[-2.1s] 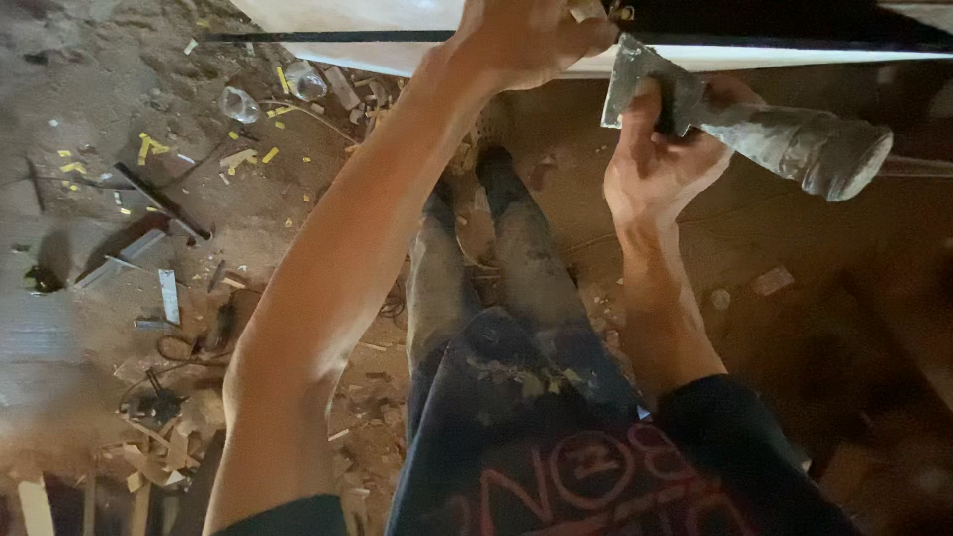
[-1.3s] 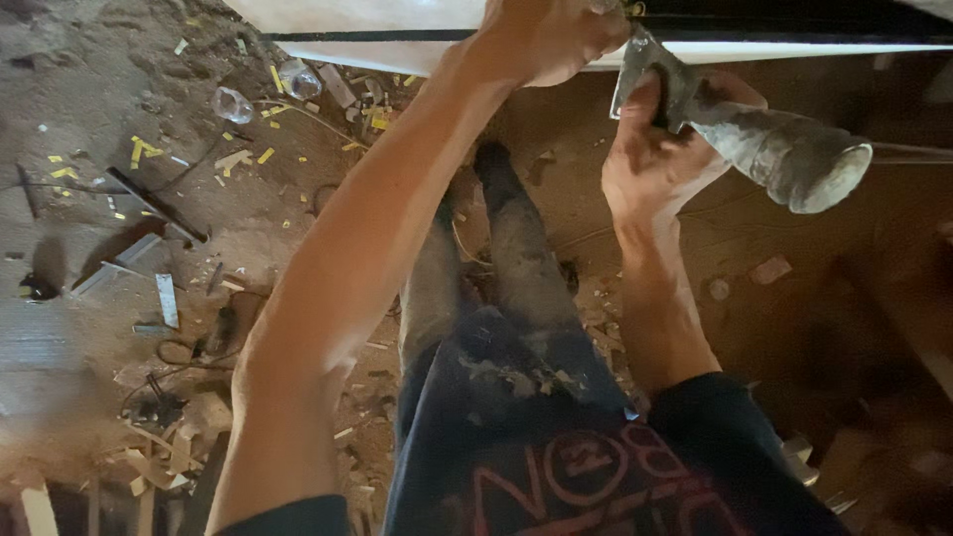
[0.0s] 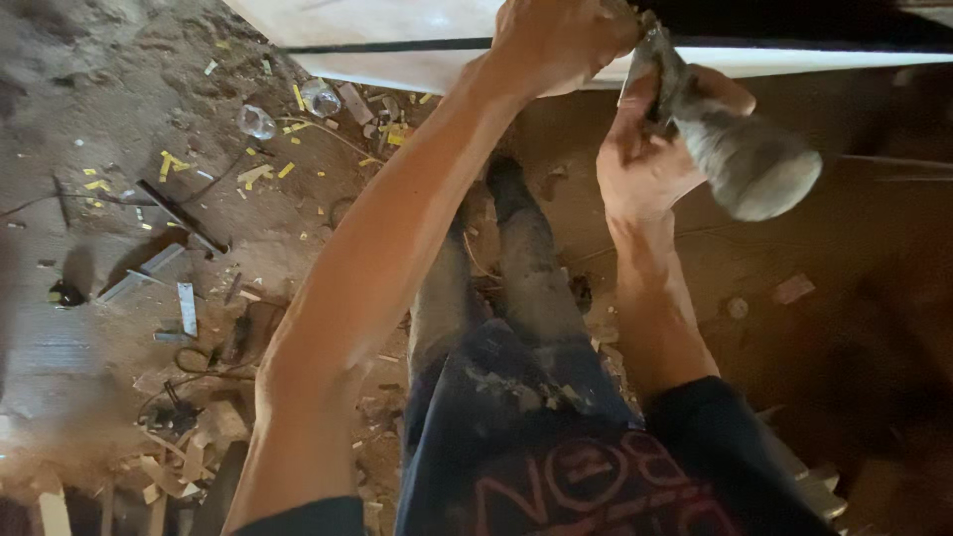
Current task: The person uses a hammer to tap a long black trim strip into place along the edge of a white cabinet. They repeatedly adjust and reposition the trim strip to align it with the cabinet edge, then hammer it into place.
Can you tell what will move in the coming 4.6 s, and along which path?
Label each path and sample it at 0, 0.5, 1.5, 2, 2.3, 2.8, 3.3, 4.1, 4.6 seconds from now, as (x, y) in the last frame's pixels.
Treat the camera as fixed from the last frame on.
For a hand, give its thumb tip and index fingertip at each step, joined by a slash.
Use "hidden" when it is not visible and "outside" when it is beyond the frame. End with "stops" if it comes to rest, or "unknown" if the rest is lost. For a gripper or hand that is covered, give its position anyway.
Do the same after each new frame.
long black trim strip: (459, 45) (448, 37) (463, 41) (464, 31) (462, 37) (585, 41) (447, 142) (554, 179) (400, 175)
putty knife with thick gray handle: (712, 131) (711, 125) (713, 116) (741, 100) (726, 118) (824, 180) (637, 183) (716, 150) (679, 209)
left hand: (623, 34)/(594, 60) (635, 28)/(620, 15) (624, 14)/(607, 21) (624, 8)/(608, 17) (626, 9)/(609, 24) (596, 53)/(583, 62) (557, 127)/(553, 122) (602, 180)/(598, 169) (475, 144)/(466, 125)
right hand: (646, 72)/(663, 76) (638, 75)/(666, 79) (649, 72)/(681, 71) (660, 55)/(679, 55) (655, 59)/(674, 66) (736, 108)/(778, 118) (606, 179)/(606, 189) (671, 166)/(659, 176) (545, 162)/(541, 145)

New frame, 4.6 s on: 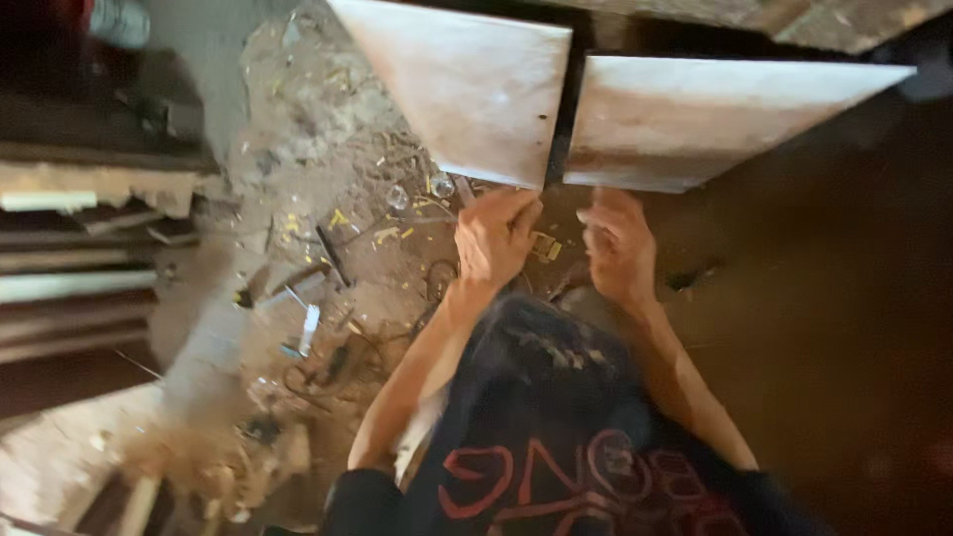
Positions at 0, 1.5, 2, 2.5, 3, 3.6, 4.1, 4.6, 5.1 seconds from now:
long black trim strip: (484, 217) (491, 132) (457, 151) (471, 145) (449, 158) (354, 171) (424, 179) (408, 188) (394, 165)
left hand: (537, 206)/(534, 193) (467, 183)/(425, 145) (514, 164)/(513, 153) (509, 154)/(509, 145) (482, 165)/(490, 162) (278, 186)/(268, 176) (246, 220)/(247, 212) (247, 216)/(242, 217) (310, 207)/(303, 179)
right hand: (590, 230)/(588, 218) (603, 141)/(596, 148) (608, 165)/(600, 174) (633, 178)/(630, 182) (580, 150)/(570, 152) (552, 164)/(551, 172) (570, 153)/(560, 141) (592, 174)/(576, 162) (583, 184)/(573, 166)

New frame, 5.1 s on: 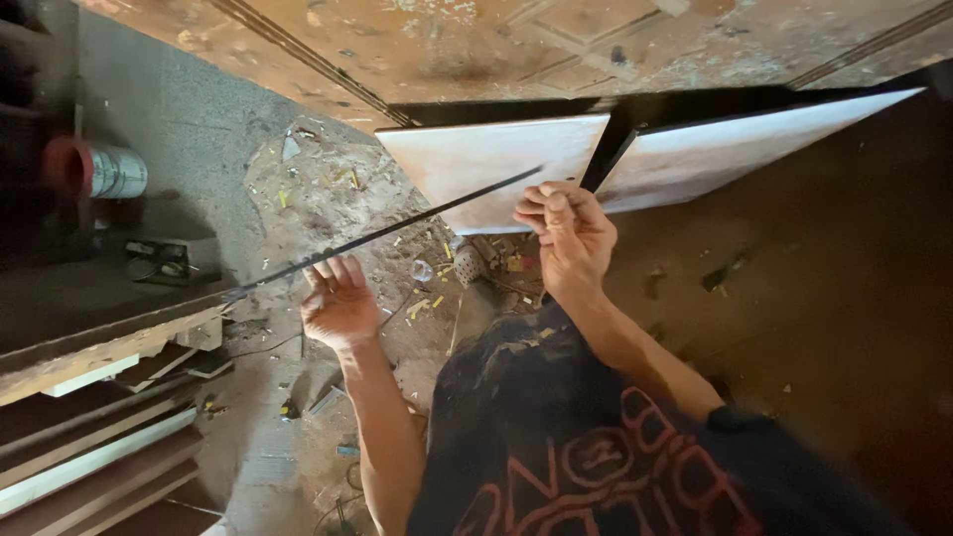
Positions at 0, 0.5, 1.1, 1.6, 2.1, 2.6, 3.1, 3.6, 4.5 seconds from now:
long black trim strip: (384, 231) (393, 250) (405, 228) (470, 232) (461, 225) (402, 205) (413, 206) (457, 202) (487, 238)
white cabinet door: (494, 171) (494, 171) (494, 171) (494, 171) (494, 171) (479, 171) (502, 177) (514, 188) (499, 229)
left hand: (317, 288)/(305, 265) (334, 256)/(341, 244) (367, 233)/(366, 232) (380, 271)/(372, 268) (439, 230)/(434, 223) (378, 215)/(369, 206) (381, 223)/(374, 210) (421, 217)/(416, 204) (452, 248)/(451, 236)
right hand: (557, 203)/(544, 191) (474, 232)/(476, 202) (472, 241)/(467, 232) (492, 230)/(478, 230) (456, 229)/(449, 216) (562, 145)/(563, 124) (546, 143)/(542, 121) (563, 165)/(562, 146) (561, 247)/(556, 224)

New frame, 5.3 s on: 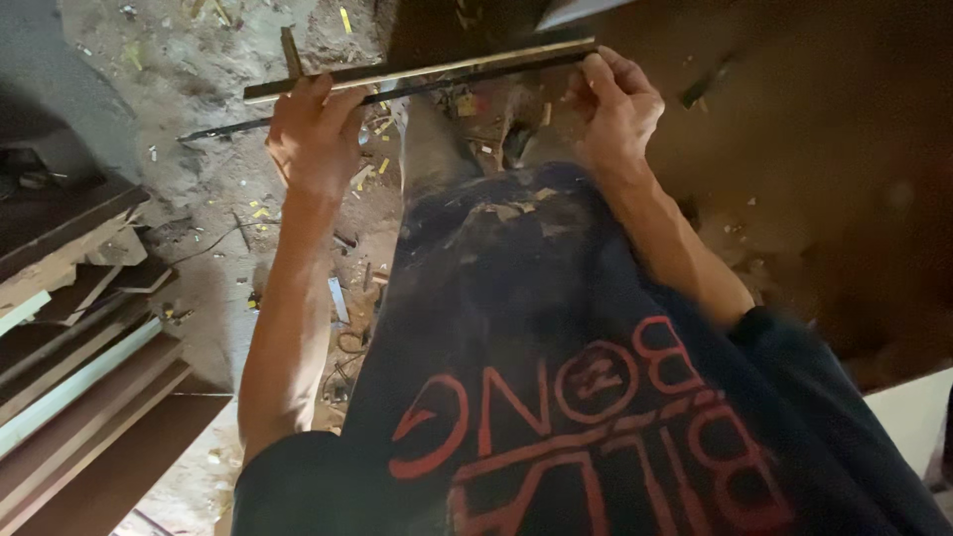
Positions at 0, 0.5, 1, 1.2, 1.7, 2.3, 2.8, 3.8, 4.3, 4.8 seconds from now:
right hand: (598, 63)/(597, 54) (595, 60)/(607, 44) (598, 61)/(607, 47) (597, 62)/(608, 47) (601, 59)/(607, 50) (598, 59)/(597, 52) (599, 58)/(597, 58) (590, 56)/(591, 46) (584, 49)/(587, 47) (597, 57)/(595, 33)

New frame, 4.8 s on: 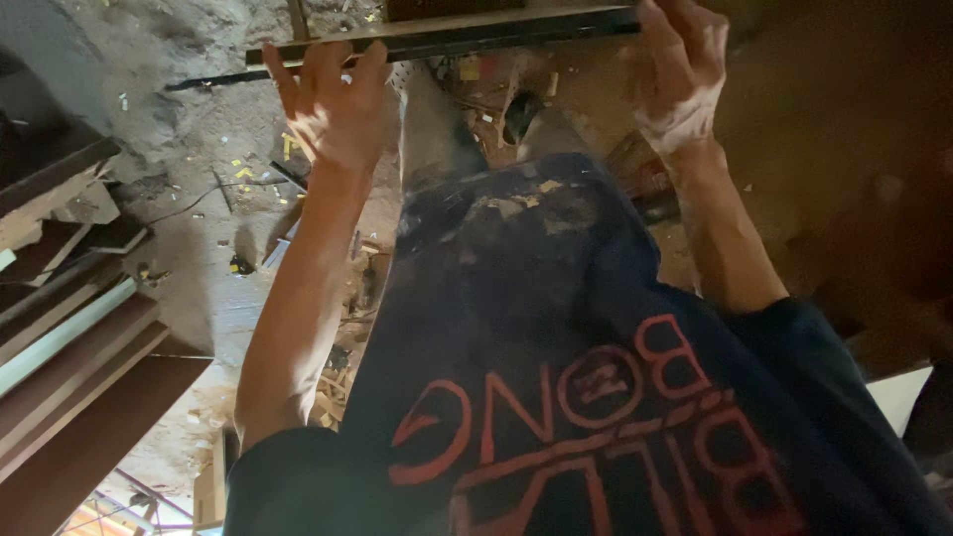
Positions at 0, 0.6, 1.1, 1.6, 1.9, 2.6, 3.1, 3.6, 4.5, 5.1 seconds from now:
long black trim strip: (407, 54) (394, 58) (407, 53) (454, 55) (481, 46) (480, 42) (454, 48) (443, 43) (412, 46) (386, 46)
white cabinet door: (441, 30) (427, 33) (435, 30) (483, 33) (508, 22) (513, 12) (481, 24) (469, 18) (442, 30) (408, 25)
left hand: (374, 64)/(378, 47) (373, 65)/(377, 46) (380, 64)/(383, 47) (396, 77)/(398, 56) (405, 74)/(406, 56) (397, 67)/(400, 51) (385, 70)/(386, 49) (378, 62)/(381, 44) (364, 55)/(368, 40) (346, 42)/(358, 34)
right hand: (639, 34)/(642, 7) (573, 40)/(559, 41) (568, 57)/(570, 42) (652, 46)/(665, 30) (651, 47)/(672, 20) (637, 31)/(649, 19) (648, 33)/(653, 13) (632, 31)/(641, 19) (626, 14)/(629, 7) (541, 45)/(539, 22)

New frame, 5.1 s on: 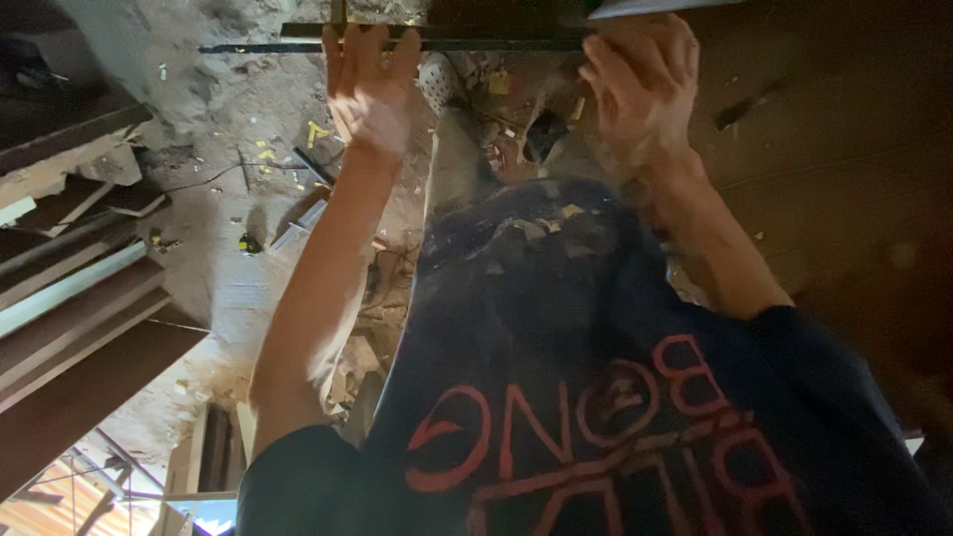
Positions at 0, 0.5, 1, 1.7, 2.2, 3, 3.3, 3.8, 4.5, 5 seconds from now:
long black trim strip: (439, 45) (429, 36) (432, 45) (443, 31) (444, 27) (442, 24) (449, 24) (450, 24) (445, 29) (458, 29)
white cabinet door: (465, 28) (450, 20) (452, 26) (451, 19) (451, 17) (455, 6) (464, 11) (474, 15) (460, 13) (447, 11)
left hand: (399, 35)/(413, 28) (402, 46)/(403, 26) (403, 39)/(409, 29) (406, 24)/outside (407, 25)/outside (424, 45)/outside (427, 50)/(407, 16) (456, 31)/(458, 19) (461, 43)/(456, 23) (373, 48)/(367, 25)
right hand: (590, 68)/(595, 46) (560, 43)/(547, 38) (544, 56)/(539, 44) (491, 28)/(476, 32) (499, 27)/(478, 27) (498, 24)/(485, 16) (496, 24)/(485, 17) (540, 44)/(547, 8) (536, 65)/(540, 16) (484, 34)/(478, 16)

